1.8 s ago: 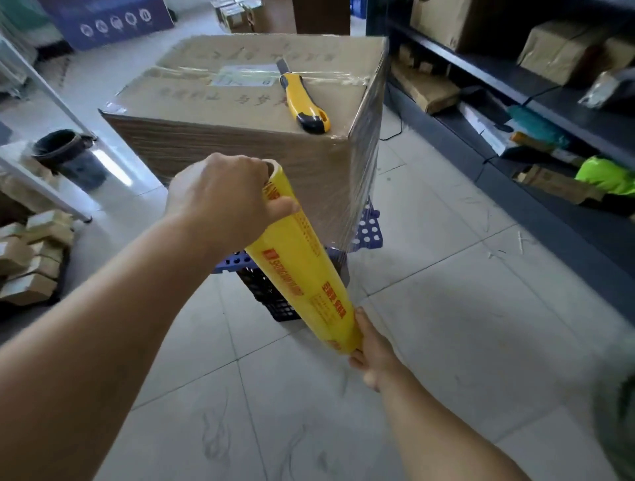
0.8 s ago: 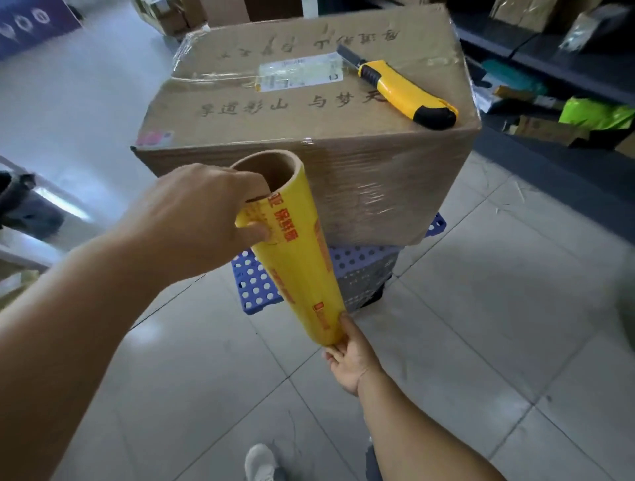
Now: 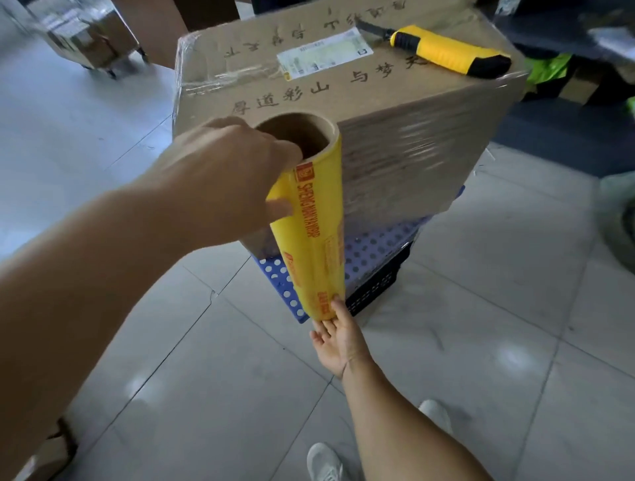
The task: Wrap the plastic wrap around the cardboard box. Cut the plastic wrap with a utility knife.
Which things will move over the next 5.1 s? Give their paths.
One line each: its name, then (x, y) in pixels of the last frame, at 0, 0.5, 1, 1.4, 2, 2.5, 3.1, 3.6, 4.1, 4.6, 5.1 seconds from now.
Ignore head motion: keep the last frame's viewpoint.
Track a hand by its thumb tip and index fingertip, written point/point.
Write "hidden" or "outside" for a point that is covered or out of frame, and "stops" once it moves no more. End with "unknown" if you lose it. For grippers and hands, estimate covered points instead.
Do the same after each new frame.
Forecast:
yellow plastic wrap roll: (310, 223) (281, 214) (281, 226) (272, 232) (276, 213) stops
yellow and black utility knife: (442, 52) (442, 52) (442, 52) (442, 52) (441, 43) (392, 63) (403, 196) (366, 245) (362, 266) (362, 275) (366, 293)
left hand: (310, 207)/(284, 182) (274, 194)/(248, 176) (280, 201)/(254, 190) (283, 212)/(264, 166) (428, 35)/outside (378, 176)/(367, 129) (346, 186)/(351, 169) (338, 190)/(342, 198) (337, 237)/(324, 224) (333, 264)/(330, 240) (332, 279)/(329, 269)
right hand: (330, 295)/(316, 298) (312, 276)/(290, 287) (322, 278)/(309, 295) (354, 243)/(345, 255) (450, 40)/(452, 34) (431, 47)/(417, 32) (414, 196)/(418, 193) (381, 265)/(379, 245) (370, 286)/(372, 264) (372, 286)/(370, 272) (378, 304)/(375, 288)

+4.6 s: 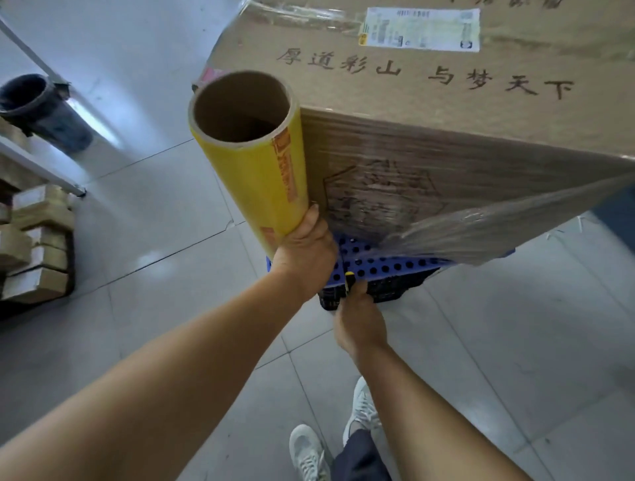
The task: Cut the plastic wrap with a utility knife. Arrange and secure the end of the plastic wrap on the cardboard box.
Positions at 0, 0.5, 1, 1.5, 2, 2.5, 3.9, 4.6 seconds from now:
yellow and black utility knife: (351, 284) (348, 301) (375, 362) (412, 287) (524, 85) (547, 78) stops
left hand: (317, 262)/(330, 237) (311, 275)/(317, 263) (315, 283)/(329, 261) (369, 271)/(369, 211) (403, 243)/(373, 185) (421, 249)/(393, 217) (376, 211)/(385, 216) (405, 235)/(399, 234)
right hand: (350, 300)/(358, 285) (349, 319)/(357, 301) (381, 381)/(382, 366) (411, 304)/(417, 267) (540, 99)/(533, 37) (534, 125)/(520, 86) (393, 208)/(396, 201) (397, 166)/(397, 174)

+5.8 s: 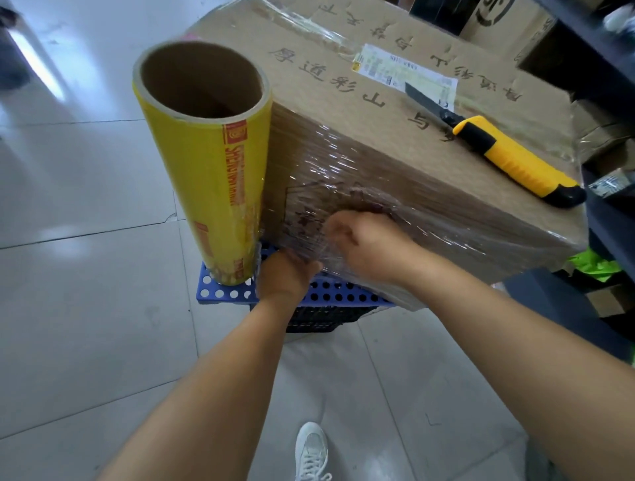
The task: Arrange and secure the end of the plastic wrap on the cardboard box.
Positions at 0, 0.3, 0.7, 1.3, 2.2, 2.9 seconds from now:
left hand: (322, 262)/(309, 273) (306, 255)/(299, 270) (290, 266)/(300, 257) (296, 270)/(301, 258) (293, 275)/(300, 268) (288, 284)/(293, 276)
right hand: (335, 227)/(321, 223) (326, 249)/(306, 236) (322, 283)/(306, 273) (397, 156)/(384, 143) (330, 227)/(316, 211) (312, 269)/(294, 263)

